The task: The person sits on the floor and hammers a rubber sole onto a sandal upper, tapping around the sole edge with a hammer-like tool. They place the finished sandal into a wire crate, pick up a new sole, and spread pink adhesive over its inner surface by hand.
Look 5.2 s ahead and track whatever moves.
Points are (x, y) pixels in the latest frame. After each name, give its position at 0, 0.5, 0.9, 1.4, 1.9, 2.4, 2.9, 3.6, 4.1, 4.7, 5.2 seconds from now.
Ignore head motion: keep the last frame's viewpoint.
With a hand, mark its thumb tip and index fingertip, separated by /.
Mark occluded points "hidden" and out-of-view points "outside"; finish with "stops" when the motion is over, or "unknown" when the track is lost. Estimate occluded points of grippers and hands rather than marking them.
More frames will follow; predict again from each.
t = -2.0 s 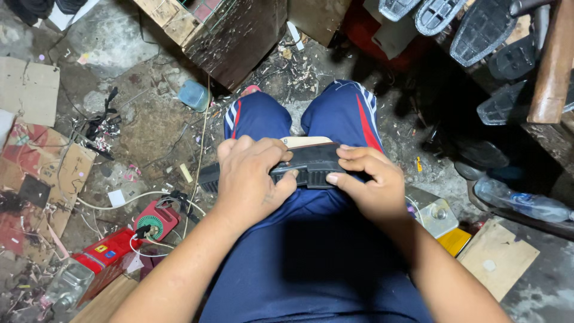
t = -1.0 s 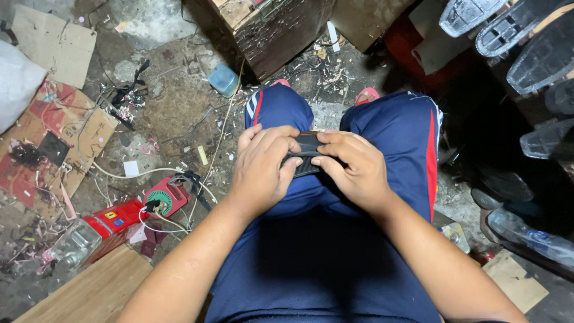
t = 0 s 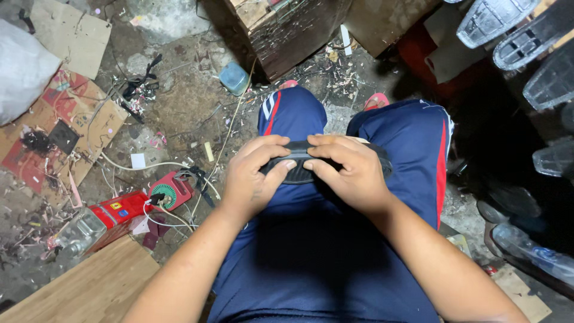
black loafer shoe with ribbed rubber sole: (314, 161) (308, 163) (312, 163) (320, 164) (338, 165) (355, 174) (324, 169) (347, 162) (360, 164) (362, 171) (357, 166)
left hand: (291, 164)/(284, 153) (279, 173)/(275, 144) (304, 186)/(304, 153) (322, 178)/(319, 149) (345, 193)/(346, 143) (345, 204)/(360, 156) (335, 194)/(333, 145) (369, 193)/(372, 142) (383, 194)/(391, 158) (384, 202)/(393, 164) (370, 191)/(379, 146)
right hand: (307, 165)/(312, 150) (308, 164)/(316, 143) (321, 182)/(324, 160) (335, 179)/(346, 163) (345, 184)/(359, 167) (368, 197)/(409, 151) (340, 190)/(358, 166) (394, 176)/(405, 145) (399, 181)/(408, 163) (404, 183)/(420, 169) (400, 181)/(406, 163)

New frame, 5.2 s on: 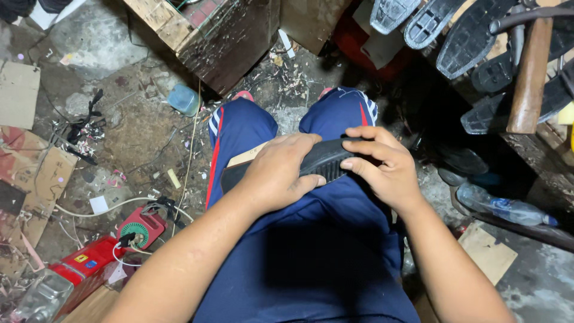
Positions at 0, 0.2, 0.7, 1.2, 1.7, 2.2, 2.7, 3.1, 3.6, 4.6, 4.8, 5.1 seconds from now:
black loafer shoe with ribbed rubber sole: (305, 162) (305, 164) (290, 160) (278, 163) (285, 154) (298, 130) (299, 131) (297, 128) (298, 131) (301, 135) (304, 136) (306, 134)
wooden-handled cobbler's hammer: (532, 70) (532, 70) (532, 70) (532, 70) (532, 70) (529, 60) (481, 140) (441, 189) (337, 156) (407, 152) (529, 166) (309, 162)
left hand: (322, 182)/(319, 140) (321, 185)/(318, 144) (257, 190)/(243, 144) (257, 184)/(248, 153) (257, 164)/(244, 144) (258, 122)/(250, 118) (260, 127)/(251, 119) (256, 123)/(248, 117) (260, 127)/(250, 119) (258, 128)/(253, 119) (242, 122)/(253, 120) (252, 136)/(255, 113)
right hand: (347, 167)/(348, 149) (343, 166)/(352, 153) (347, 145)/(347, 129) (286, 174)/(287, 157) (301, 147)/(311, 111) (497, 74)/(529, 53) (410, 167)/(444, 139) (348, 178)/(363, 177) (354, 190)/(371, 171) (390, 183)/(403, 178) (442, 211)/(434, 202) (321, 191)/(328, 170)

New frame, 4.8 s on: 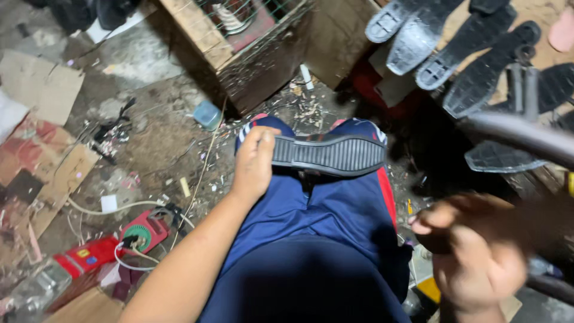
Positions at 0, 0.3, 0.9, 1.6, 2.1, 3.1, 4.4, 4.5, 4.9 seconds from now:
black loafer shoe with ribbed rubber sole: (321, 155) (324, 153) (286, 184) (280, 182) (281, 182) (289, 180) (278, 171) (279, 173) (278, 160)
wooden-handled cobbler's hammer: (520, 184) (332, 172) (352, 194) (334, 164) (317, 144) (335, 157) (335, 115) (333, 125) (349, 121)
left hand: (268, 136)/(277, 136) (274, 150)/(280, 131) (270, 151)/(276, 133) (272, 149)/(275, 137) (279, 153)/(280, 139) (285, 147)/(285, 137) (278, 160)/(276, 147) (280, 160)/(276, 150) (281, 163)/(275, 130)
right hand: (447, 228)/(439, 222) (333, 207)/(341, 189) (345, 175)/(338, 176) (312, 173)/(320, 176) (297, 158)/(308, 156) (323, 148)/(327, 154) (311, 132)/(325, 130) (311, 134)/(323, 134) (325, 133)/(339, 135)

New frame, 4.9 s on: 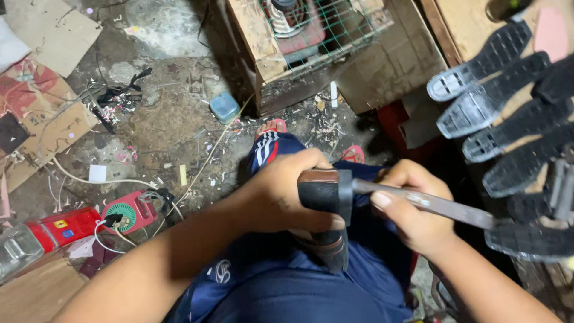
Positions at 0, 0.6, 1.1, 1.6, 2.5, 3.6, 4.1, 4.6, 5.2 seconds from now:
black loafer shoe with ribbed rubber sole: (326, 220) (316, 245) (288, 229) (301, 162) (304, 163) (299, 162) (297, 165) (303, 217) (303, 211)
wooden-handled cobbler's hammer: (414, 201) (411, 276) (363, 296) (357, 250) (361, 220) (374, 226) (349, 223) (372, 252) (364, 229)
left hand: (332, 228)/(327, 181) (313, 300)/(333, 261) (286, 227)/(300, 232) (296, 192)/(275, 157) (300, 186)/(275, 147) (295, 169)/(285, 152) (294, 198)/(268, 164) (283, 147)/(299, 140) (288, 137)/(297, 157)
right hand: (378, 198)/(389, 200) (379, 273)/(386, 269) (325, 295)/(343, 289) (326, 239)/(337, 244) (328, 211)/(346, 212) (355, 218)/(352, 215) (316, 235)/(341, 209) (344, 256)/(351, 250) (331, 228)/(346, 224)

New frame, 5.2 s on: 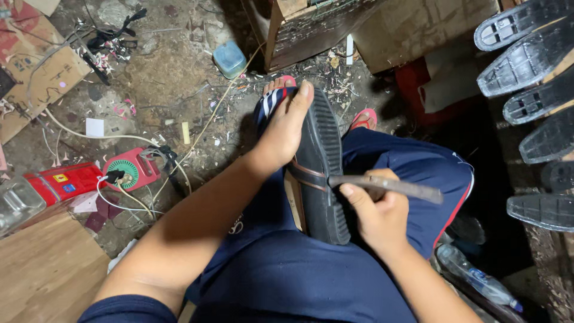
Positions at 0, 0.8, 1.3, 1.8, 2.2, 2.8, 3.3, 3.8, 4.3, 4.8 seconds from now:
black loafer shoe with ribbed rubber sole: (317, 166) (322, 175) (321, 175) (320, 170) (318, 170) (323, 168) (381, 162) (362, 184) (382, 209) (356, 194)
wooden-handled cobbler's hammer: (383, 187) (393, 172) (393, 179) (390, 111) (393, 152) (383, 111) (447, 211) (480, 229) (479, 233) (449, 249)
left hand: (306, 80)/(313, 107) (331, 95)/(331, 111) (317, 79)/(329, 103) (322, 80)/(334, 99) (319, 84)/(323, 116) (340, 96)/(343, 89) (392, 201)/(422, 116) (368, 221)/(395, 163) (379, 250)/(422, 173) (381, 254)/(399, 217)
right hand: (347, 184)/(364, 181) (344, 174)/(363, 176) (356, 175)/(373, 176) (348, 112)/(365, 119) (355, 148)/(372, 154) (354, 103)/(361, 111) (442, 197)/(431, 201) (409, 222)/(436, 223) (452, 240)/(462, 234) (409, 250)/(426, 253)

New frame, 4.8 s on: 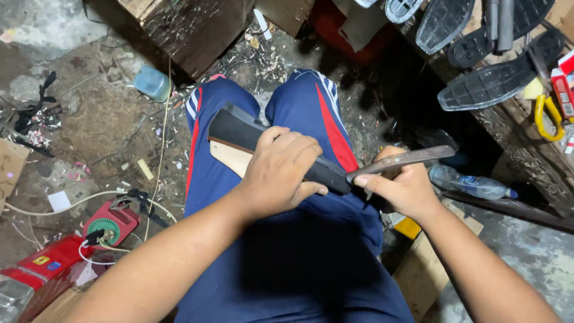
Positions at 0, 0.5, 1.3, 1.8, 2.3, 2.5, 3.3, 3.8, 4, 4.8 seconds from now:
black loafer shoe with ribbed rubber sole: (274, 149) (272, 150) (279, 156) (274, 155) (276, 160) (268, 152) (278, 164) (278, 120) (282, 110) (283, 108)
wooden-handled cobbler's hammer: (396, 164) (367, 142) (380, 173) (349, 136) (311, 100) (322, 121) (297, 112) (344, 143) (496, 167) (446, 125)
left hand: (323, 194)/(320, 152) (323, 191)/(320, 152) (252, 110)/(241, 99) (254, 109)/(239, 96) (254, 112)/(240, 97) (250, 109)/(237, 96) (253, 118)/(232, 102) (236, 116)/(217, 97) (239, 105)/(220, 92) (237, 103)/(219, 93)
right hand: (362, 182)/(379, 177) (330, 169)/(348, 160) (344, 188)/(365, 184) (312, 164)/(328, 157) (285, 152)/(296, 143) (281, 147)/(297, 137) (263, 152)/(268, 126) (319, 181)/(318, 170) (344, 196)/(335, 164) (348, 185)/(353, 177)

